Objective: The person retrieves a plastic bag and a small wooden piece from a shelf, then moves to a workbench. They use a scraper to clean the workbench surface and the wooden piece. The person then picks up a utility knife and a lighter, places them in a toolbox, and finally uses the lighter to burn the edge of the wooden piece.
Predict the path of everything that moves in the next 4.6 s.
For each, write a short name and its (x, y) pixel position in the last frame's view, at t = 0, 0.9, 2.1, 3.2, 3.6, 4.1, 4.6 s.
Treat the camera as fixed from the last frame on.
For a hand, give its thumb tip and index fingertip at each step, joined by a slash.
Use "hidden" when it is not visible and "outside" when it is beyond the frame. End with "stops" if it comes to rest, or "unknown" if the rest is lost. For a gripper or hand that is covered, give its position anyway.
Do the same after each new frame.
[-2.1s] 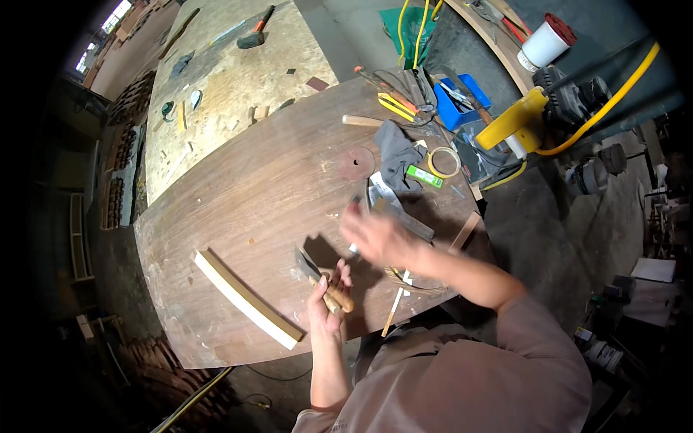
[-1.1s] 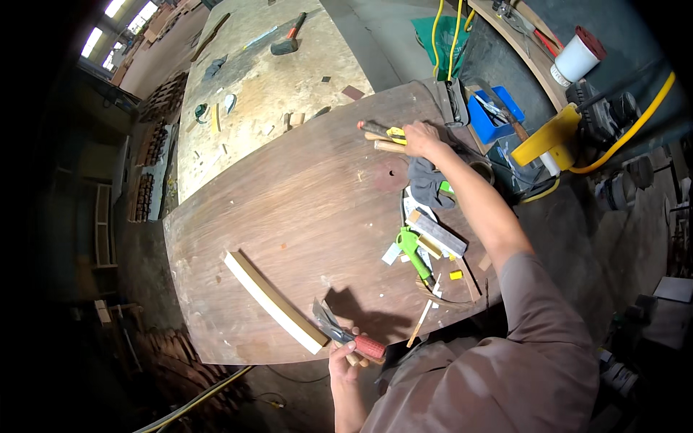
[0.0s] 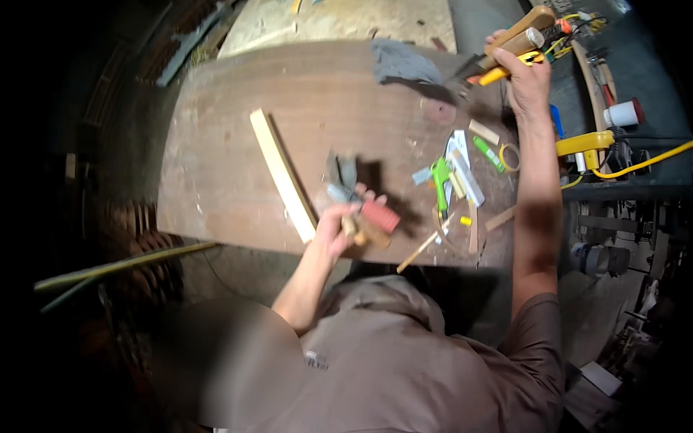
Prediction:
bunch of scrapers with wooden and red handles: (357, 206) hidden (648, 212) (673, 201) hidden hidden hidden
bunch of tools with orange hammer and yellow utility knife: (513, 52) (562, 339) (662, 237) (677, 210) hidden hidden hidden
left hand: (355, 209)/(359, 191) (527, 278)/(536, 291) (647, 225)/(646, 220) (680, 196)/(677, 190) (639, 232)/(641, 228) (557, 303)/(554, 300) (503, 332)/(501, 332)
right hand: (497, 52)/(501, 36) (527, 340)/(529, 335) (665, 232)/(674, 236) (685, 223)/(687, 221) (668, 228)/(674, 218) (599, 265)/(597, 255) (489, 209)/(489, 186)

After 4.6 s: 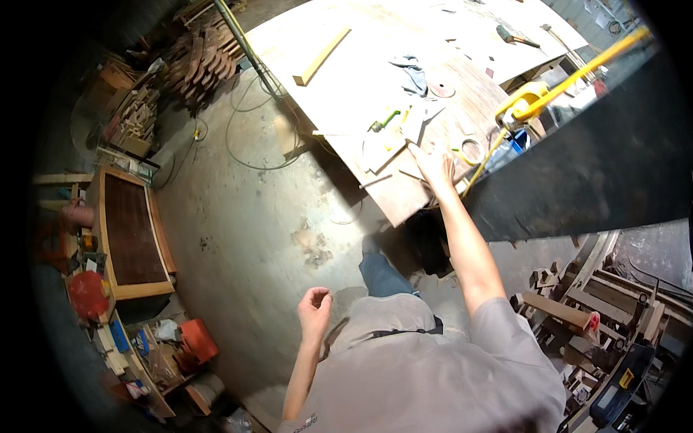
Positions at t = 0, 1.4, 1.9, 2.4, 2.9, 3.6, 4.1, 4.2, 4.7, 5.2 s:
green air blow gun: (383, 121) (383, 121) (383, 121) (383, 121) (383, 121) (403, 106) (258, 92) (239, 110) (219, 134) (220, 131)
flat grey rectangular piece: (414, 122) (217, 280) (174, 346) hidden hidden hidden hidden hidden hidden hidden
slim green blade case: (454, 136) (454, 136) (454, 136) (454, 136) (454, 136) (454, 136) (454, 136) (454, 136) (454, 136) (431, 113)
small yellow cardboard box: (408, 116) (408, 116) (408, 116) (408, 116) (408, 116) (408, 116) (408, 116) (408, 116) (408, 122) (415, 129)
long white strip: (429, 109) (429, 109) (429, 109) (429, 109) (429, 109) (429, 109) (429, 109) (430, 118) (386, 114) (386, 114)
left hand: (329, 294)/(327, 292) (231, 277)/(233, 277) (188, 348)/(188, 347) (183, 307)/(186, 307) (222, 222)/(222, 219) (347, 117)/(354, 114) (260, 108)/(258, 108) (242, 124)/(239, 124) (223, 146)/(218, 148) (224, 144)/(221, 145)
right hand: (412, 148)/(429, 142) (259, 188)/(257, 187) (229, 256)/(229, 253) (226, 268)/(227, 259) (365, 149)/(373, 147) (381, 123)/(386, 133) (398, 129)/(412, 133) (416, 138)/(428, 144) (409, 124)/(415, 126) (434, 119)/(435, 119)

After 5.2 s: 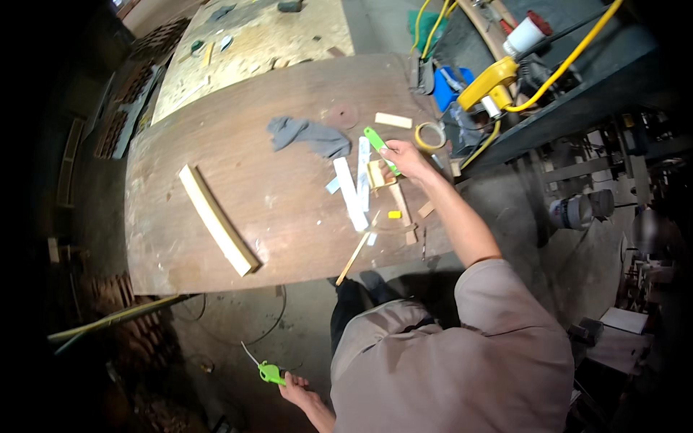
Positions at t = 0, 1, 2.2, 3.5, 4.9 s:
green air blow gun: (271, 373) (257, 350) (253, 347) (261, 343) outside
slim green blade case: (380, 148) (436, 85) (460, 88) hidden hidden
small yellow cardboard box: (380, 173) (380, 173) (380, 173) (376, 160) outside
left hand: (286, 372)/(287, 376) (274, 351)/(273, 356) (270, 353)/(269, 357) (280, 347)/(277, 348) outside
right hand: (385, 149)/(382, 147) (435, 85)/(430, 85) (357, 113)/(360, 114) (374, 174)/(392, 156) outside

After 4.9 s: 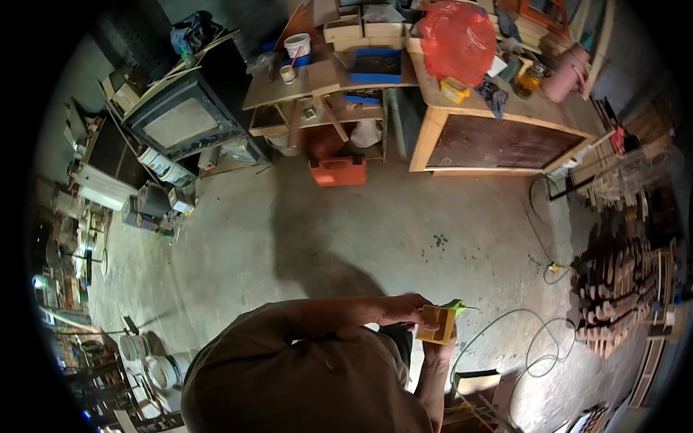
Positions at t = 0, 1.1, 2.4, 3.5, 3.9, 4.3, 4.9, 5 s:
green air blow gun: (456, 309) (480, 234) (567, 375) (576, 427) outside outside outside outside
left hand: (436, 325)/(440, 323) (327, 81)/(323, 79) unknown
right hand: (449, 318)/(441, 306) (477, 231)/(470, 229) (569, 368)/(566, 366) (577, 425)/(576, 425) outside outside outside outside

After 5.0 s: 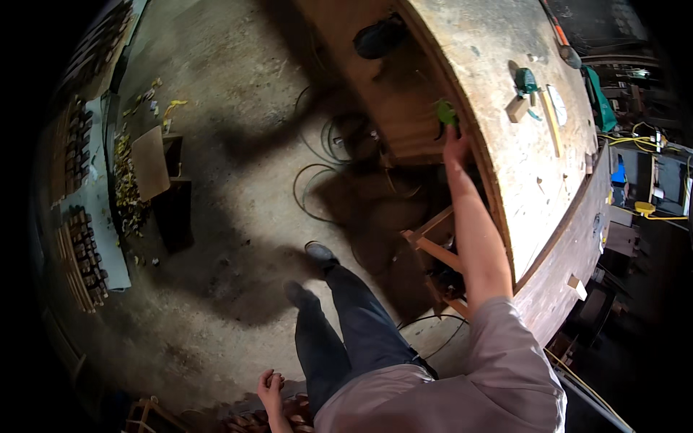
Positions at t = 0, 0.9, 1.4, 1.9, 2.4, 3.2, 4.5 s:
short pale wood offcut: hidden hidden (525, 89) (525, 89) (536, 106) (497, 39) hidden
small dark wood block: hidden hidden (587, 161) (587, 161) (587, 161) (585, 162) (575, 141)
left hand: (275, 375)/(271, 370) (251, 376)/(249, 373) (211, 264)/(208, 257) (507, 117)/(511, 94) (517, 96)/(519, 98) (505, 48)/(504, 34) (501, 53)/(500, 48)
right hand: (447, 124)/(462, 123) (409, 190)/(414, 189) (558, 190)/(561, 181) (532, 197)/(537, 186) (544, 112)/(549, 111) (579, 165)/(588, 166) (577, 148)/(579, 149)

